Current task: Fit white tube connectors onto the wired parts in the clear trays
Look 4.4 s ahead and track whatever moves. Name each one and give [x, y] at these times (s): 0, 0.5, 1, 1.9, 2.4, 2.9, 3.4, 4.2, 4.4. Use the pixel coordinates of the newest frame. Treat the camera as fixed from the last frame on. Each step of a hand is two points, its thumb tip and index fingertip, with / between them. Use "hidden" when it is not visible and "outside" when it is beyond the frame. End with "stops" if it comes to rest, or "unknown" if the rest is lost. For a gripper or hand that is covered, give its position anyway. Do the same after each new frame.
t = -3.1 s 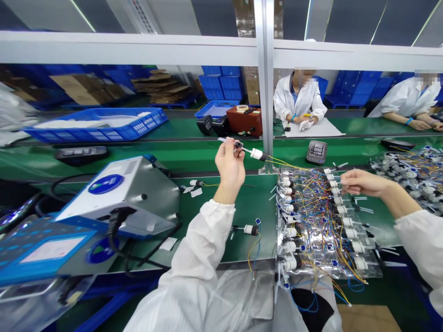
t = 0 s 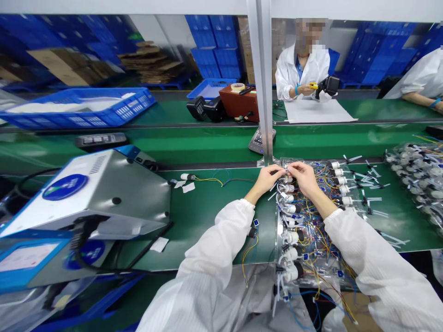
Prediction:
white and black mini pump with yellow and blue wires: [252, 232] [252, 232] [252, 232] [252, 232] [252, 232] [248, 233] [220, 223] hidden hidden
left hand: [285, 172]/[286, 172] [286, 172]/[286, 173] [286, 171]/[285, 170] [287, 172]/[288, 172] [271, 163]/[278, 160] [249, 243]/[253, 226] [226, 226]/[229, 216] unknown
right hand: [288, 168]/[288, 168] [288, 170]/[287, 170] [289, 168]/[290, 168] [289, 169]/[289, 170] [289, 164]/[290, 164] [280, 192]/[273, 191] [258, 222]/[259, 224] unknown

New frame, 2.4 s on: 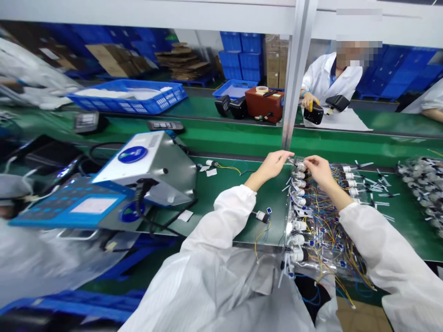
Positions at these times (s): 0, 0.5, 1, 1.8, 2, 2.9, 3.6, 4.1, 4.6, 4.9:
white and black mini pump with yellow and blue wires: [262, 217] [262, 216] [242, 202] hidden hidden [248, 62] [318, 148] [363, 205] [285, 145] [298, 155]
left hand: [290, 157]/[296, 156] [262, 225]/[266, 211] [246, 206]/[247, 199] [328, 142]/[333, 143] [369, 93]/[346, 134] [270, 58]/[279, 95] [389, 179]/[360, 181] [341, 215]/[339, 192] [273, 146]/[273, 148] [289, 152]/[286, 155]
right hand: [304, 162]/[305, 161] [294, 184]/[288, 183] [274, 205]/[274, 207] [392, 118]/[354, 133] [385, 138]/[336, 118] [325, 206]/[324, 206] [430, 174]/[391, 169] [435, 133]/[393, 148] [434, 130]/[418, 139] [401, 146]/[395, 150]

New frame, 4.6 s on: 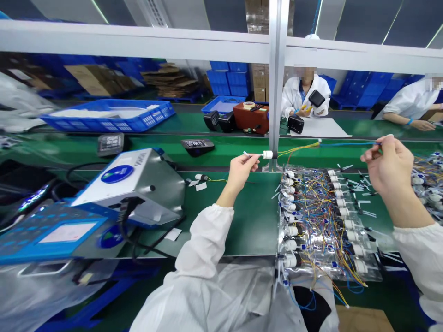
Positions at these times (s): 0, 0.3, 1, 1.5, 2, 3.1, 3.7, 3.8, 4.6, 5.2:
white and black mini pump with yellow and blue wires: [269, 155] [284, 163] [290, 167] stops
left hand: [259, 156]/[259, 158] [276, 161]/[273, 164] [281, 163]/[280, 164] [288, 163]/[289, 162] [288, 164]/[290, 164] [289, 166]/[289, 167] [280, 161]/[284, 164] [279, 162]/[284, 163] [272, 166]/[269, 172] [272, 166]/[269, 172]
right hand: [385, 135]/[376, 143] [371, 149]/[365, 152] [360, 139]/[364, 139] [295, 156]/[296, 155] [292, 162]/[292, 161] [290, 165]/[290, 165] stops

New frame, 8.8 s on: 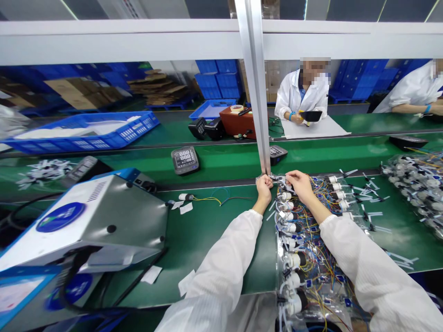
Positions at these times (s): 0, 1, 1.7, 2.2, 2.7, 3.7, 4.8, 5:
left hand: [269, 179]/[266, 184] [268, 178]/[266, 184] [266, 175]/[266, 183] [286, 179]/[286, 176] stops

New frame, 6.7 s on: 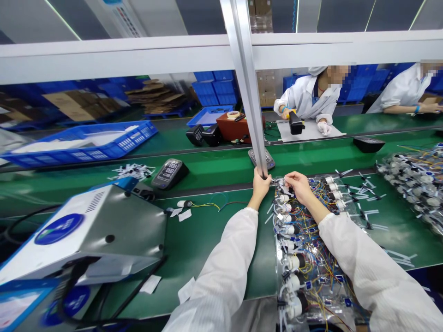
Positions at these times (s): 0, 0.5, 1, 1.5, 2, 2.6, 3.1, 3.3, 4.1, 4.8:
clear plastic tray of wired pumps: [316, 246] [316, 246] [316, 246] [316, 246] [316, 246] [316, 246] [316, 246] [316, 246] [307, 235] [308, 237]
left hand: [270, 175]/[264, 169] [270, 175]/[263, 168] [270, 175]/[263, 166] [270, 175]/[262, 166] [271, 174]/[261, 166] [256, 187]/[253, 183] [261, 191]/[261, 188] [259, 220]/[261, 212] [266, 293]/[265, 262] outside

